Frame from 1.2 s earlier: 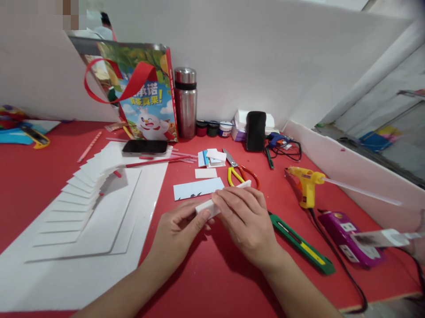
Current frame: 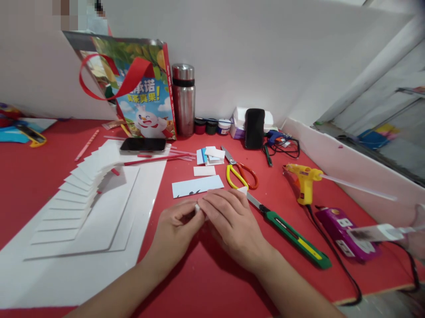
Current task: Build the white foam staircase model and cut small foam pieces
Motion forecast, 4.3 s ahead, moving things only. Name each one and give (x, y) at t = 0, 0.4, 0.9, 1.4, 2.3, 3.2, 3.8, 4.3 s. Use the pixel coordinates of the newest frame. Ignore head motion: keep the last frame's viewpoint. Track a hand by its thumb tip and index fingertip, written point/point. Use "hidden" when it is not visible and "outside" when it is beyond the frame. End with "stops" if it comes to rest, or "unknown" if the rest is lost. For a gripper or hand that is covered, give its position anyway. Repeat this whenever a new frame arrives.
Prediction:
white foam piece: (198, 208) (214, 185) (220, 199) (225, 197) (232, 199) (223, 215) (221, 213) (219, 214)
large green utility knife: (292, 234) (292, 234) (292, 234) (292, 234) (292, 234) (276, 223) (254, 234) (241, 233)
left hand: (208, 207)/(207, 222) (193, 191)/(188, 205) (201, 199)/(202, 218) (203, 213)/(202, 196) (205, 218)/(212, 206) (207, 228)/(214, 223) (212, 226)/(216, 221) (212, 226)/(214, 224)
right hand: (210, 216)/(198, 202) (222, 198)/(223, 212) (219, 198)/(228, 217) (216, 204)/(219, 211) (215, 207)/(210, 206) (271, 222)/(268, 206) (248, 232)/(244, 239) (240, 234)/(228, 224)

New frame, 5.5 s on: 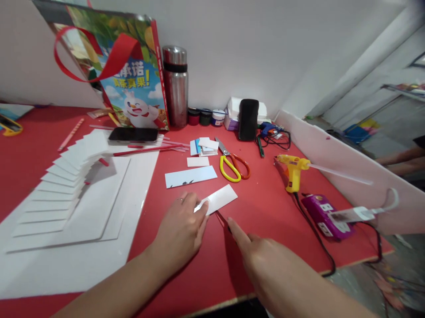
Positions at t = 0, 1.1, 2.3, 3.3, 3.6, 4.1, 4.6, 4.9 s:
white foam piece: (215, 201) (216, 212) (205, 203) (207, 190) (199, 193) (205, 195) (198, 203) (201, 208)
large green utility knife: (227, 225) (277, 225) stops
left hand: (205, 213)/(210, 207) (209, 222)/(217, 195) (198, 209)/(201, 180) (198, 193)/(203, 190) (195, 194)/(199, 201) (199, 202)/(206, 203) (197, 194)/(189, 214) (202, 200)/(198, 217)
right hand: (254, 272)/(221, 223) (228, 215)/(224, 198) (236, 189)/(223, 171) (216, 196)/(211, 195) (207, 203)/(201, 192) (215, 205)/(205, 195) (198, 219)/(206, 177) (201, 219)/(203, 189)

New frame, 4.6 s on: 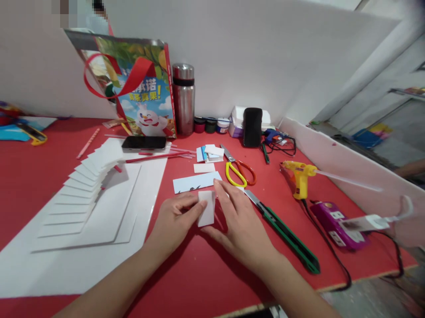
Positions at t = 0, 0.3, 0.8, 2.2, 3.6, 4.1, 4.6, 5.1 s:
white foam piece: (207, 208) (209, 213) (214, 212) (208, 217) (209, 216) (204, 213) (213, 213) (211, 216)
left hand: (205, 200)/(198, 219) (211, 205)/(207, 222) (215, 206)/(222, 207) (217, 211)/(207, 226) (205, 195)/(203, 207) (201, 194)/(196, 209) (207, 217)/(210, 207) (208, 231)/(210, 218)
right hand: (206, 224)/(214, 183) (209, 225)/(211, 195) (217, 221)/(219, 191) (210, 228)/(211, 199) (212, 220)/(223, 227) (212, 212)/(218, 219) (216, 211)/(223, 219) (215, 216)/(222, 222)

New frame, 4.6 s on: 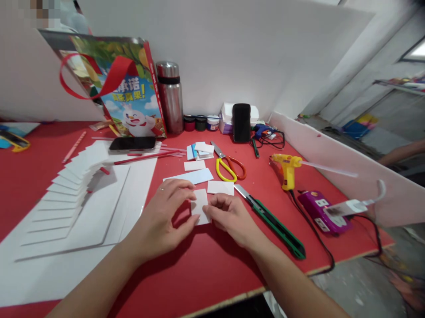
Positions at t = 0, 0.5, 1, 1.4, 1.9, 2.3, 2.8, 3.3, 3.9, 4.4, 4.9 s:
left hand: (195, 212)/(197, 202) (197, 226)/(199, 213) (198, 225)/(199, 214) (200, 224)/(200, 215) (204, 226)/(200, 213) (192, 207)/(194, 210) (197, 230)/(198, 209) (188, 205)/(195, 203) (188, 201)/(194, 203) stops
right hand: (203, 206)/(211, 213) (203, 211)/(210, 217) (206, 207)/(211, 216) (233, 210)/(230, 208) (217, 231)/(204, 220) (217, 232)/(204, 221) (213, 234)/(203, 222) (214, 229)/(204, 221) (219, 226)/(204, 218) stops

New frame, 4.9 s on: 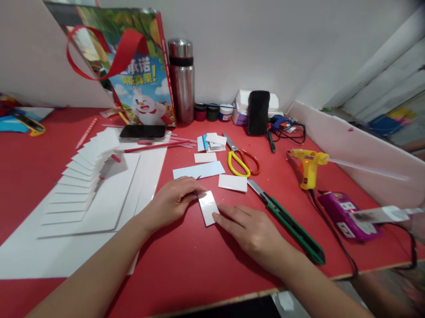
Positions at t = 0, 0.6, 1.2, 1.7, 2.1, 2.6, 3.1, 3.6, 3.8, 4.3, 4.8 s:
large green utility knife: (290, 222) (290, 222) (290, 222) (290, 222) (290, 222) (290, 222) (287, 213) (241, 207) (232, 211) (226, 211) (229, 216)
left hand: (198, 194)/(207, 195) (196, 193)/(208, 187) (198, 194)/(211, 190) (196, 195)/(207, 194) (214, 224)/(213, 212) (211, 219)/(212, 208) (213, 216)/(215, 201) (214, 217)/(214, 209) stops
right hand: (231, 223)/(215, 215) (230, 223)/(215, 214) (230, 222)/(215, 215) (227, 221)/(215, 216) (223, 225)/(215, 216) (267, 213)/(254, 203) (281, 214)/(287, 215) (242, 216)/(229, 191) (237, 220)/(222, 188) (236, 222)/(217, 195) (243, 230)/(219, 201)

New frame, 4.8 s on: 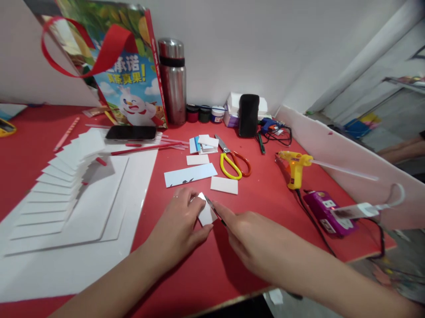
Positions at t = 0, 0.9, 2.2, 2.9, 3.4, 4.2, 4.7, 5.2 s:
white foam piece: (205, 211) (206, 211) (207, 211) (206, 211) (206, 211) (217, 215) (215, 214) (211, 210)
large green utility knife: (221, 219) (224, 226) (222, 212) (215, 211) (254, 253) (288, 225) stops
left hand: (207, 222)/(206, 212) (209, 221)/(207, 212) (207, 221)/(207, 212) (209, 221)/(208, 212) (207, 221)/(208, 207) (210, 229)/(218, 201) (210, 231)/(216, 198) (209, 223)/(210, 191)
right hand: (235, 232)/(212, 204) (255, 273)/(220, 223) (232, 228)/(215, 193) (241, 247)/(216, 209) (261, 262)/(239, 229) (226, 194)/(227, 208) (249, 209)/(260, 231) (278, 255)/(289, 272)

